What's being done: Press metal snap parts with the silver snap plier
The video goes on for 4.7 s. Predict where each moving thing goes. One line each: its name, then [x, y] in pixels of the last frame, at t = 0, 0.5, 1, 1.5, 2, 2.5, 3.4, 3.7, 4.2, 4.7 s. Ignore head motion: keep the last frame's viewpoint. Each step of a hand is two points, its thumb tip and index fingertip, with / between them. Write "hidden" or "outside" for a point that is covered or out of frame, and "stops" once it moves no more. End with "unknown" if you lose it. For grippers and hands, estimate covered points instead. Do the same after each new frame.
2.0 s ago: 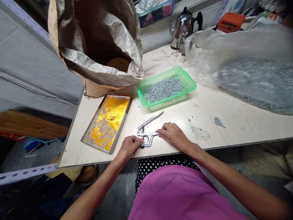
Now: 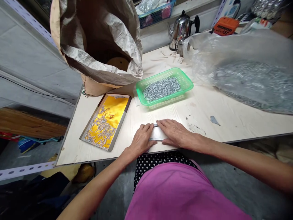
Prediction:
silver snap plier: [155, 133] [156, 134] [146, 133] [147, 129] [150, 121] [140, 131] [145, 129] stops
left hand: [157, 141]/[156, 125] [157, 137]/[154, 134] [168, 151]/[164, 136] [171, 153]/[164, 139] [169, 150]/[164, 133] [104, 130]/[106, 131] [118, 135]/[119, 136] [126, 144]/[130, 146] [134, 138]/[135, 140] [141, 133]/[140, 137]
right hand: [161, 139]/[156, 125] [161, 133]/[161, 135] [160, 124]/[160, 121] [138, 145]/[140, 145] [117, 140]/[117, 141] [150, 120]/[146, 112] [153, 134]/[150, 131] [152, 132]/[151, 132] stops

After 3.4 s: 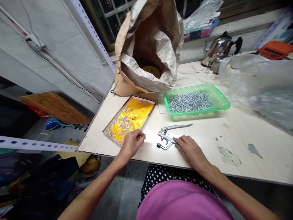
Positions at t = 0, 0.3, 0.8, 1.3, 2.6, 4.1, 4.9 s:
silver snap plier: [169, 138] [170, 138] [171, 139] [171, 138] [171, 148] [179, 146] [173, 135]
left hand: [142, 136]/[143, 138] [147, 147]/[149, 151] [155, 144]/[156, 146] [163, 141]/[162, 145] [163, 154]/[163, 156] [179, 155]/[178, 140] [174, 141]/[167, 129]
right hand: [177, 145]/[173, 141] [176, 143]/[174, 142] [176, 143]/[175, 142] [178, 143]/[175, 142] [177, 153]/[170, 131] [184, 156]/[182, 140] [157, 165]/[149, 149]

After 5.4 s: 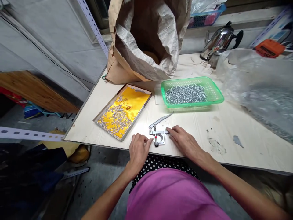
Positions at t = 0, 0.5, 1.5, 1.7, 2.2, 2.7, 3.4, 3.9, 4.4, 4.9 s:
silver snap plier: [161, 131] [161, 131] [163, 130] [164, 131] [163, 130] [166, 127] [166, 127] [165, 129] stops
left hand: [151, 139]/[148, 142] [151, 138]/[149, 141] [130, 121]/[131, 122] [127, 118]/[128, 120] [124, 114]/[123, 115] [156, 127]/[154, 126] [164, 141]/[161, 142] [159, 131]/[154, 135] [158, 133]/[155, 137] [159, 135]/[154, 139]
right hand: [173, 135]/[167, 130] [174, 133]/[171, 133] [175, 133]/[172, 132] [175, 133]/[171, 132] [174, 134]/[171, 132] [163, 134]/[159, 133] [161, 141]/[163, 150] [177, 132]/[174, 127] [178, 132]/[175, 133] [180, 132]/[177, 135]

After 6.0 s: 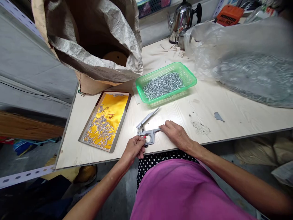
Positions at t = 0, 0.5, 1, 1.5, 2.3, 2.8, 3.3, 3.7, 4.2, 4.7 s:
silver snap plier: [150, 131] [151, 131] [151, 132] [150, 132] [153, 129] [156, 128] [147, 127] [146, 131] [150, 125] [146, 135]
left hand: [148, 138]/[145, 142] [149, 139]/[146, 144] [150, 139]/[147, 144] [149, 140]/[146, 145] [156, 137]/[152, 122] [158, 130]/[155, 128] [160, 138]/[160, 126] [170, 146]/[168, 135] [163, 144]/[167, 138] [110, 130]/[112, 134]
right hand: [164, 129]/[162, 131] [164, 130]/[162, 131] [162, 131]/[161, 129] [159, 135]/[150, 116] [160, 135]/[155, 121] [158, 129]/[160, 128] [160, 125]/[158, 119] [149, 123]/[150, 123] [130, 141]/[132, 142] [157, 89]/[156, 83]

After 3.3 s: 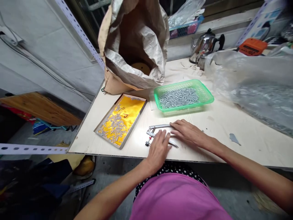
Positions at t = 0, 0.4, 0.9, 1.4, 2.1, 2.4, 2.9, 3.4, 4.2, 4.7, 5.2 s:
silver snap plier: [157, 132] [155, 136] [159, 131] [156, 138] [156, 136] [156, 135] [157, 135] [156, 138] [154, 143] [156, 142] [162, 139]
left hand: [169, 144]/[171, 133] [178, 154]/[178, 144] [170, 152]/[175, 148] [124, 127]/[125, 131] [127, 128]/[128, 130] [147, 137]/[147, 140] [148, 139]/[147, 143] [151, 145]/[147, 147] [150, 151]/[146, 152] [155, 148]/[154, 140] [167, 141]/[163, 132]
right hand: [171, 132]/[169, 127] [161, 128]/[161, 128] [143, 139]/[143, 141] [175, 98]/[175, 93] [164, 141]/[162, 141] [163, 141]/[162, 141] [164, 141]/[163, 141] [163, 143]/[162, 139] [164, 148]/[160, 129] [164, 146]/[158, 133] [167, 139]/[166, 133]

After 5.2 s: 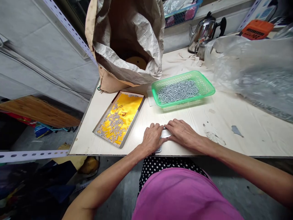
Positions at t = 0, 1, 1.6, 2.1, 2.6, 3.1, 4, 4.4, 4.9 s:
silver snap plier: [163, 136] [152, 129] [151, 130] [154, 134] [155, 133] [156, 132] [156, 132] [156, 138] [158, 138]
left hand: [168, 138]/[164, 129] [142, 141]/[142, 141] [144, 143]/[146, 146] [125, 132]/[127, 133] [123, 125]/[124, 126] [138, 131]/[139, 133] [151, 140]/[147, 145] [155, 147]/[148, 152] [154, 148]/[150, 152]
right hand: [168, 136]/[166, 129] [151, 138]/[150, 139] [145, 141]/[146, 144] [164, 91]/[160, 86] [163, 136]/[159, 132] [162, 134]/[160, 132] [164, 134]/[161, 133] [164, 138]/[163, 138] [161, 122]/[161, 124]

